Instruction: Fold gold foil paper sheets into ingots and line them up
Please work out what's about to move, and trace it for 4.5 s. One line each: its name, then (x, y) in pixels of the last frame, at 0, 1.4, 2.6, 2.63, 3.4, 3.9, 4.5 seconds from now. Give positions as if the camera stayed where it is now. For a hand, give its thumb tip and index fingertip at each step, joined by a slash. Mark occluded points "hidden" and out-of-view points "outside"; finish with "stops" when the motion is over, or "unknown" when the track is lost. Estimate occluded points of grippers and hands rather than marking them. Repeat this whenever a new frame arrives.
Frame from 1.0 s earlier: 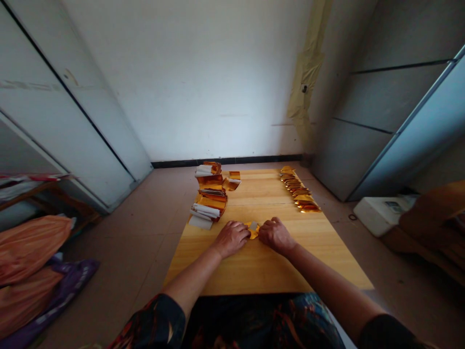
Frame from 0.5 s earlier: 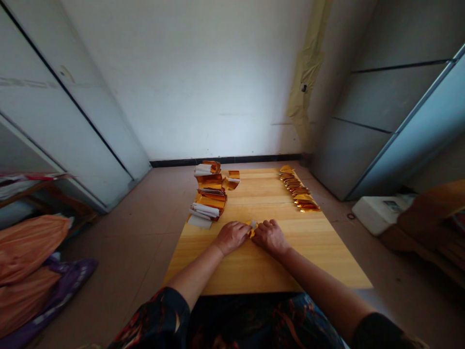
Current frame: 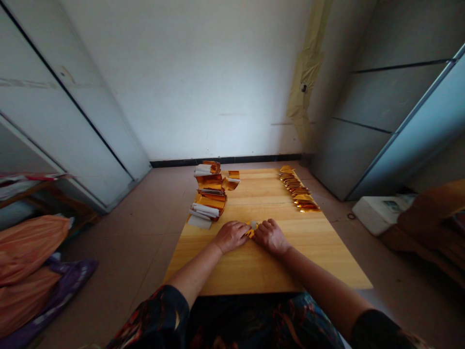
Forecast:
left hand: (248, 236)/(251, 231) (249, 237)/(251, 230) (245, 225)/(248, 214) (245, 226)/(248, 214) (244, 225)/(251, 227) stops
right hand: (253, 235)/(258, 236) (257, 232)/(259, 234) (262, 226)/(261, 228) stops

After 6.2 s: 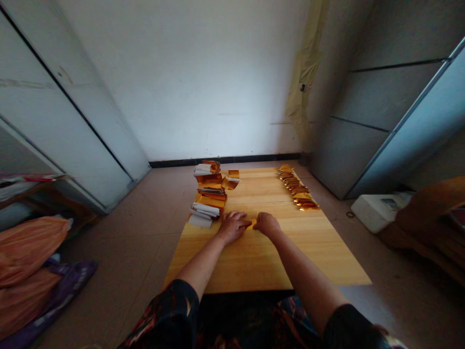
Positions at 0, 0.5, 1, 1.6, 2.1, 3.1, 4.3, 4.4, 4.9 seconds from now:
folded gold foil ingot: (251, 223) (254, 223) (254, 223) (252, 223) (249, 218) (249, 218) (263, 222) (263, 222) (311, 216)
left hand: (246, 226)/(252, 224) (251, 232)/(252, 226) (251, 225)/(253, 226) (246, 221)/(248, 224) (249, 216)/(246, 211) (250, 219)/(248, 210) (258, 222)/(259, 216) (258, 222)/(259, 216) (253, 231)/(255, 218)
right hand: (256, 227)/(258, 221) (263, 223)/(258, 223) (259, 226)/(258, 225) (256, 222)/(257, 226) (256, 220)/(254, 226) (256, 219)/(254, 224) (267, 223)/(269, 221) (266, 223)/(269, 221) (316, 216)/(318, 216)

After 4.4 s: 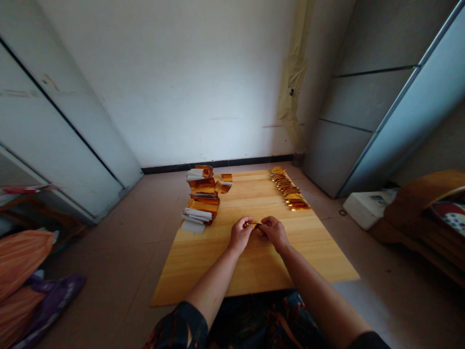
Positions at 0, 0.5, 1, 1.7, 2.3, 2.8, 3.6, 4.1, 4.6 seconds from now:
folded gold foil ingot: (255, 224) (302, 216) (301, 212) stops
gold foil sheet with white back: hidden hidden hidden hidden hidden (199, 219) (213, 191) (247, 217) (248, 236)
left hand: (252, 225)/(253, 218) (247, 234)/(249, 221) (245, 234)/(250, 226) (246, 235)/(251, 227) (209, 209)/(211, 204) (196, 217)/(199, 220) (209, 193)/(209, 195) (242, 227)/(240, 227) (243, 239)/(239, 262)
right hand: (259, 226)/(262, 223) (308, 216)/(309, 216) (310, 212)/(310, 213) (313, 213)/(315, 209) (263, 226)/(259, 230) (260, 229)/(259, 234) (244, 242)/(242, 243) (258, 208)/(259, 204) (253, 223)/(250, 215)

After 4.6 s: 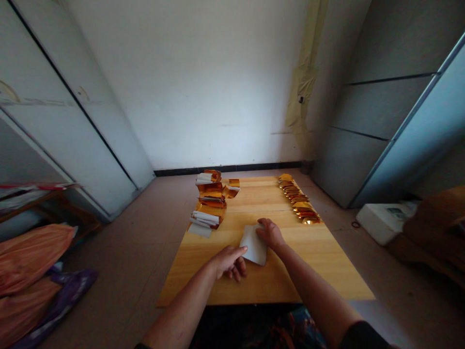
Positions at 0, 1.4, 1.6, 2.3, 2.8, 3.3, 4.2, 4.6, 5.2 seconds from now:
left hand: (249, 246)/(245, 269) (246, 247)/(255, 241) (246, 242)/(254, 240) (248, 246)/(254, 241) (237, 243)/(242, 244) (238, 243)/(247, 239) (237, 241)/(247, 231) stops
right hand: (260, 230)/(257, 222) (261, 261)/(255, 253) (261, 255)/(257, 252) (265, 255)/(259, 252) (260, 231)/(261, 236) (260, 232)/(261, 234) (256, 235)/(256, 225) (257, 235)/(257, 232) (258, 240)/(257, 232)

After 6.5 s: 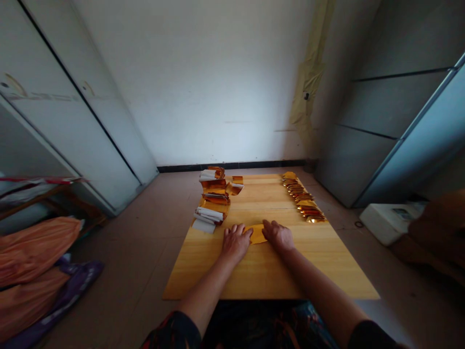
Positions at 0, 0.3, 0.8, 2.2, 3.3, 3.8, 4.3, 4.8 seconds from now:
left hand: (249, 238)/(253, 231) (249, 238)/(253, 231) (250, 235)/(253, 230) (255, 250)/(253, 238) (250, 238)/(250, 240) (242, 230)/(246, 225) (244, 231)/(247, 229) (244, 231)/(246, 232)
right hand: (265, 229)/(263, 223) (272, 228)/(269, 226) (254, 247)/(255, 250) (260, 240)/(261, 242) (262, 239)/(260, 238) (261, 225)/(261, 228) stops

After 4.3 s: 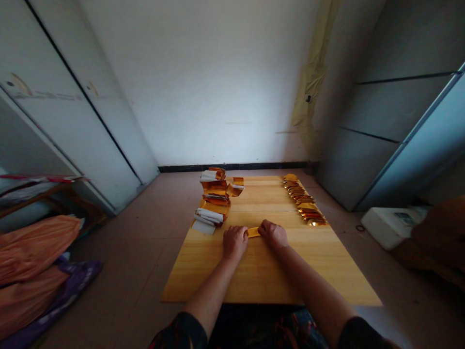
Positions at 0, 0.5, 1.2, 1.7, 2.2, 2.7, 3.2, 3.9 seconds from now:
right hand: (261, 227)/(262, 229) (261, 226)/(263, 228) (261, 226)/(263, 227) (259, 226)/(258, 228) (254, 235)/(257, 229) (267, 229)/(262, 226) (263, 230)/(260, 227) (268, 235)/(263, 232)

